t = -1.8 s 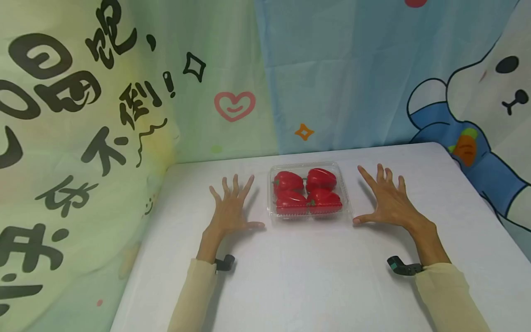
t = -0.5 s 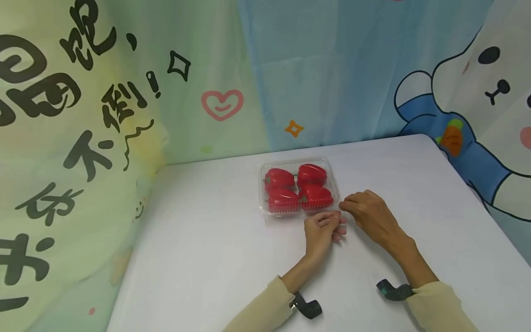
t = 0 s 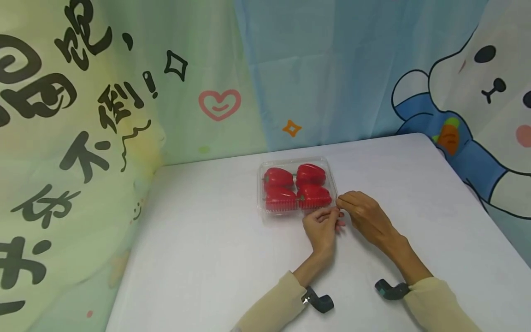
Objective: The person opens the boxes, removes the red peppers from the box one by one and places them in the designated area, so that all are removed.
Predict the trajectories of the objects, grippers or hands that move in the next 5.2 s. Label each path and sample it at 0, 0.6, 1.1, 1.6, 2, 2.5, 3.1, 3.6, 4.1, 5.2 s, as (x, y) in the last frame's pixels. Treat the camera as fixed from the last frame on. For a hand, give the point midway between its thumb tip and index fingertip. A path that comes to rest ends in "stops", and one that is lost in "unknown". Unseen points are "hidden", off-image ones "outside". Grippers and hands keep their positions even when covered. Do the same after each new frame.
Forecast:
clear plastic clamshell box: (297, 188) (297, 186) (296, 182) (296, 177) (296, 178) (294, 187) (297, 193) stops
red bell pepper: (314, 196) (314, 196) (314, 196) (314, 196) (314, 196) (314, 196) (314, 196) (314, 196) (314, 196) (310, 220)
left hand: (343, 208) (343, 208) (342, 208) (266, 203) (269, 209) (265, 225) (268, 232) (263, 227) (257, 196) (265, 190)
right hand: (346, 202) (344, 199) (345, 162) (346, 141) (344, 136) (333, 130) (324, 154) (337, 146) (335, 170) (324, 217)

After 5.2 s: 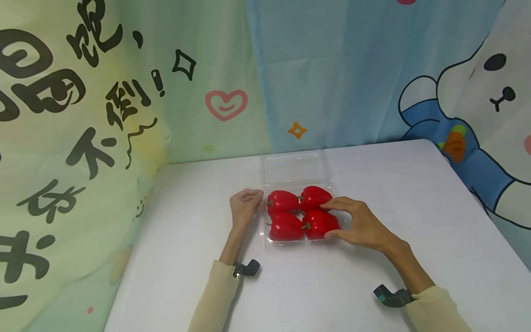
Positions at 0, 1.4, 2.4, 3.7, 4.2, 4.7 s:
red bell pepper: (321, 224) (321, 224) (322, 222) (366, 171) stops
right hand: (328, 220) (325, 221) (327, 218) (371, 166) stops

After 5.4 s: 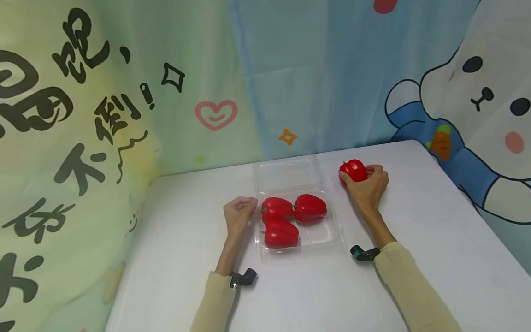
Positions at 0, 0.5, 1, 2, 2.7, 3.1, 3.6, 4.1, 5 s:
red bell pepper: (309, 209) (309, 209) (309, 209) (309, 209) (307, 209) (307, 209) (308, 209) (308, 208) (317, 198)
right hand: (359, 169) (360, 169) (364, 166) (317, 197) (314, 204) (314, 205) (314, 206) (313, 204) (324, 193)

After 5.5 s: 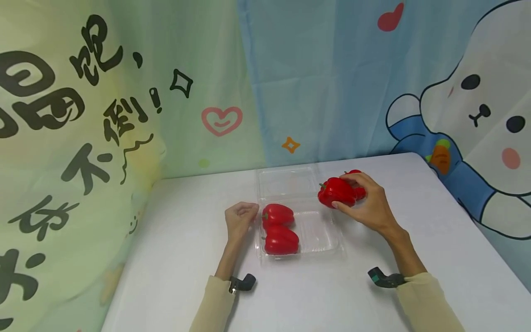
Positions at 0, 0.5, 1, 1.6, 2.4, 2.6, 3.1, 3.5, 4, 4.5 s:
red bell pepper: (337, 193) (356, 186) (376, 183) (386, 180) (387, 181) (387, 181) stops
right hand: (343, 190) (361, 184) (381, 178) (392, 175) (396, 175) (395, 176) (392, 176) (392, 178) (392, 177) (395, 173)

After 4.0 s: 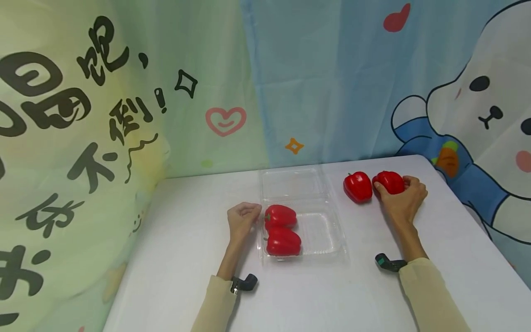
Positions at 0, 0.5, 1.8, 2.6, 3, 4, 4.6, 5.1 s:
right hand: (396, 179) (400, 176) (293, 233) (290, 238) (290, 239) (289, 238) (290, 236) (291, 234)

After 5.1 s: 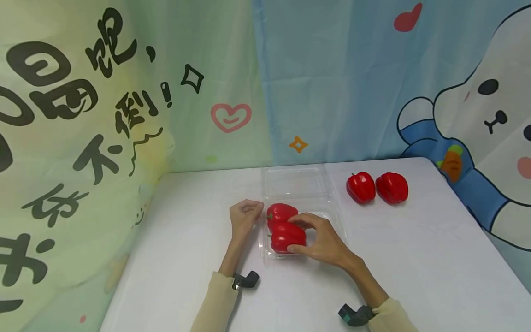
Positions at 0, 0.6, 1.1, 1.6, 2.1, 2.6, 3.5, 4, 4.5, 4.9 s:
red bell pepper: (289, 237) (292, 233) (299, 225) (319, 212) (355, 203) (373, 216) (374, 220) stops
right hand: (293, 232) (297, 229) (307, 222) (328, 209) (365, 200) (381, 211) (382, 216) (384, 216) (378, 202) (315, 201)

